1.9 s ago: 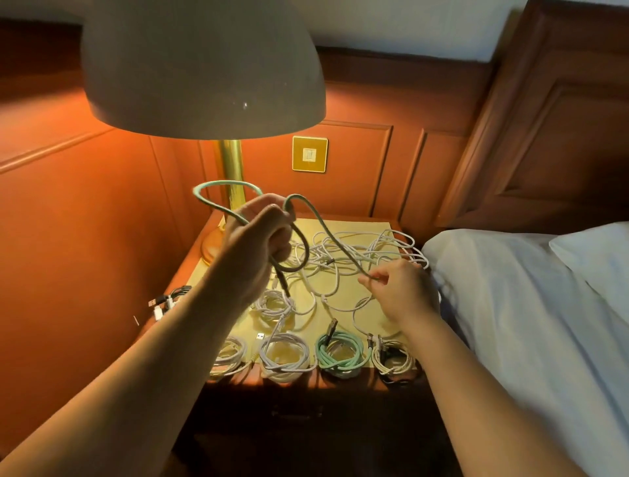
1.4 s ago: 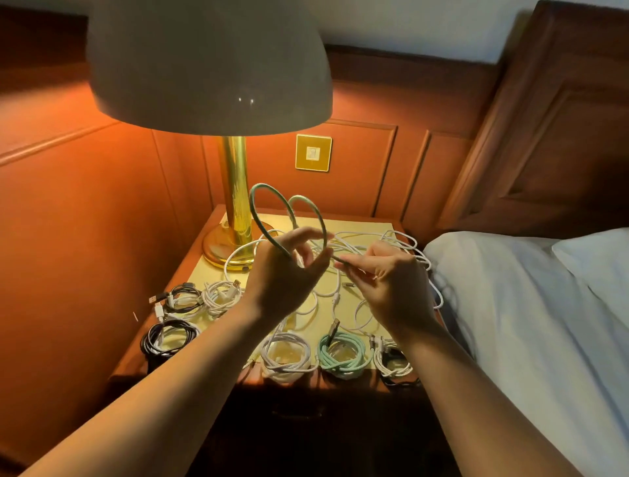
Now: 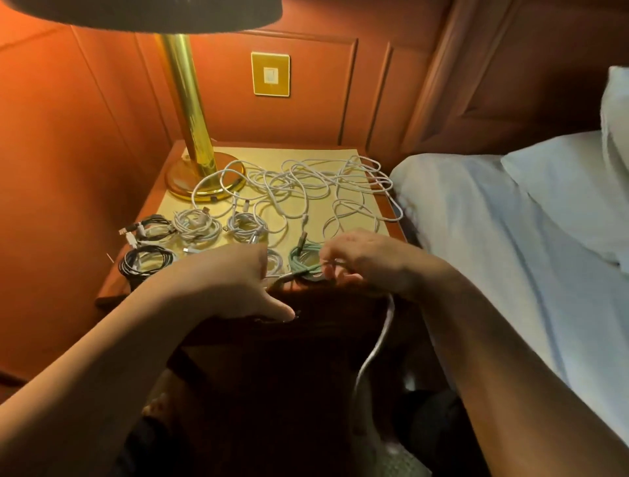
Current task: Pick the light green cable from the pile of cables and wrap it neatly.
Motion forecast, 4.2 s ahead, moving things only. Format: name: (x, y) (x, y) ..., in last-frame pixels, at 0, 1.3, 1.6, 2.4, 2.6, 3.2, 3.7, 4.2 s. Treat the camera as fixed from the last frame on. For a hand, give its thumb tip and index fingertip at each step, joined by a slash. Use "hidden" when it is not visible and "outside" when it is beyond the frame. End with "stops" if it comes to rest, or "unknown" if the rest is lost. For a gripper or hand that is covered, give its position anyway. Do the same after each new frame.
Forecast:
light green cable: (300, 274) (294, 254) (280, 247) (313, 264) (294, 228) (315, 247) (318, 255) (308, 238)
left hand: (297, 322)/(268, 287) (257, 184)/(259, 207) (268, 181)/(289, 213) (298, 194)/(295, 214) (283, 187)/(307, 197) (328, 217)/(324, 271) (331, 239)/(342, 269) (312, 205)/(339, 194)
right hand: (324, 248)/(323, 272) (294, 252)/(311, 291) (298, 260)/(312, 297) (307, 241)/(313, 273) (304, 254)/(309, 299) (328, 229)/(334, 238) (326, 218)/(314, 250) (311, 233)/(316, 266)

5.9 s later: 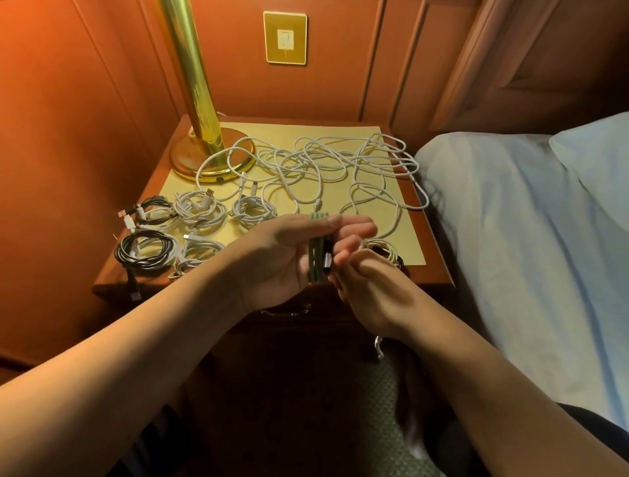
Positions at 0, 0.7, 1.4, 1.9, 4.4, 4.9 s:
light green cable: (318, 254) (318, 256) (327, 231) (305, 233) (325, 261) (326, 259)
left hand: (341, 225)/(374, 231) (345, 220)/(352, 273) (329, 168)/(317, 215) (295, 184)/(275, 218) (351, 219)/(336, 243) (333, 181)/(337, 242)
right hand: (317, 245)/(324, 285) (352, 229)/(360, 256) (336, 231)/(341, 248) (363, 254)/(366, 263) (296, 333)/(311, 337) (325, 268)/(328, 271)

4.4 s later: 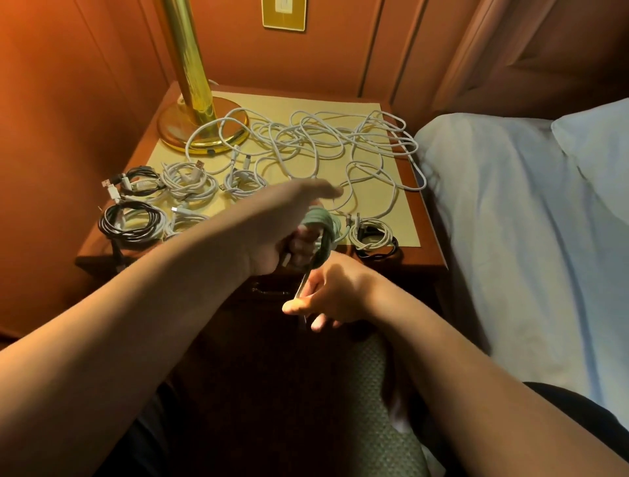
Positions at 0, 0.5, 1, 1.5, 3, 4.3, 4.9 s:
light green cable: (318, 238) (320, 234) (318, 254) (299, 269) (344, 207) (341, 212) (357, 210)
left hand: (347, 195)/(330, 220) (330, 153)/(331, 218) (338, 145)/(338, 213) (332, 157)/(317, 235) (341, 222)/(336, 230) (355, 222)/(347, 217) (351, 213)/(335, 188)
right hand: (287, 310)/(302, 314) (319, 243)/(321, 247) (318, 236)/(300, 229) (307, 208)/(308, 244) (371, 170)/(384, 207) (361, 175)/(342, 196) (366, 168)/(375, 202)

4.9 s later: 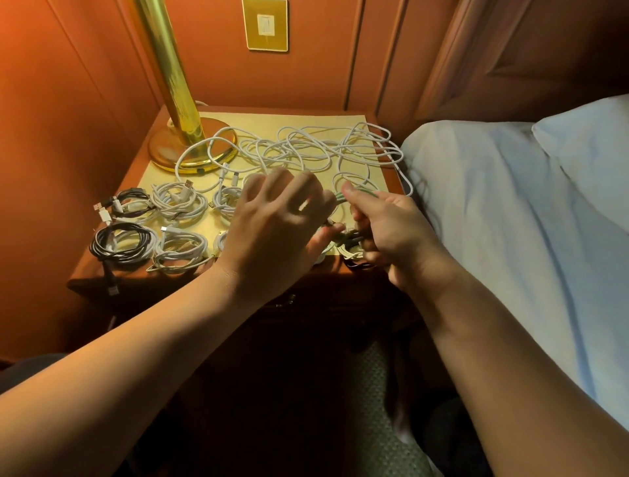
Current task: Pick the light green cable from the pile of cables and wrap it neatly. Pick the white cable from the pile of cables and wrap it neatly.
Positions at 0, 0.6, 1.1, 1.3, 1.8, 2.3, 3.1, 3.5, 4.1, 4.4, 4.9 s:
light green cable: (339, 221) (340, 227) (298, 202) (284, 169) (277, 152) (249, 142) (280, 198) (282, 207) (290, 206) (284, 209) (284, 209)
white cable: (356, 180) (356, 180) (356, 180) (356, 180) (356, 180) (356, 180) (356, 180) (356, 180) (331, 172) (343, 156) (312, 106)
left hand: (333, 224)/(316, 201) (341, 231)/(303, 264) (288, 206)/(255, 236) (272, 170)/(237, 195) (272, 145)/(261, 145) (239, 134)/(234, 145) (279, 181)/(269, 180) (281, 190)/(273, 187) (285, 194)/(275, 186) (298, 173)/(282, 128) (280, 109)/(275, 127)
right hand: (345, 180)/(356, 212) (337, 187)/(348, 208) (310, 160)/(321, 186) (294, 132)/(304, 163) (278, 121)/(289, 151) (282, 213)/(271, 204) (310, 186)/(303, 182) (307, 194)/(308, 195) (327, 170)/(327, 171) (352, 111)/(349, 112) (321, 146)/(324, 146)

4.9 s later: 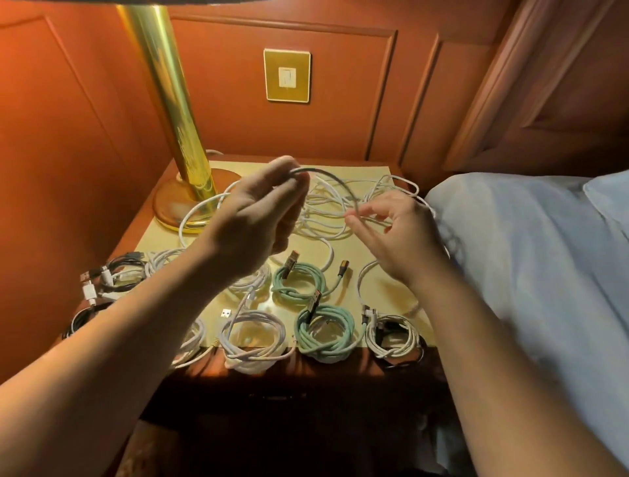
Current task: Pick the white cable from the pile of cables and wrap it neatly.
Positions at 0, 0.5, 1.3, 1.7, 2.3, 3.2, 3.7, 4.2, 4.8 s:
white cable: (354, 202) (297, 190) (249, 207) (285, 231) (244, 166) (279, 215) (297, 251) outside outside
left hand: (304, 184)/(296, 206) (336, 234)/(326, 200) (297, 192)/(298, 215) (318, 210)/(312, 219) (222, 147)/(243, 169) (305, 195)/(285, 221) unknown
right hand: (348, 214)/(350, 213) (316, 206)/(328, 190) (362, 197)/(363, 223) (326, 206)/(312, 206) (390, 248)/(404, 242) (398, 181)/(384, 171) (431, 173)/(404, 160) (435, 426)/outside outside

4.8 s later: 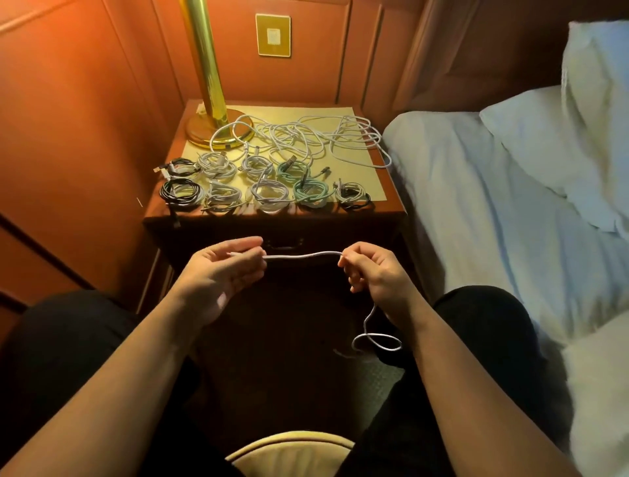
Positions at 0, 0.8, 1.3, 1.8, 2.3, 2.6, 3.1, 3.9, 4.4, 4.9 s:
white cable: (334, 256) (332, 375) (284, 319) (306, 330) (280, 317) (273, 320) (299, 301) (276, 307) (287, 292) (238, 296)
left hand: (262, 256)/(266, 245) (272, 274)/(266, 301) (268, 277)/(289, 298) (289, 284)/(281, 321) (263, 276)/(290, 277) (266, 278)/(286, 288) (291, 291)/(286, 327) (277, 283)/(286, 313) (277, 277)/(265, 308) (204, 263)/(233, 266)
right hand: (346, 251)/(339, 269) (290, 324)/(300, 348) (292, 318)/(302, 333) (290, 283)/(292, 304) (279, 322)/(281, 360) (286, 323)/(300, 356) (294, 288)/(300, 294) (286, 313)/(285, 340) (291, 286)/(288, 305) (273, 317)/(283, 350)

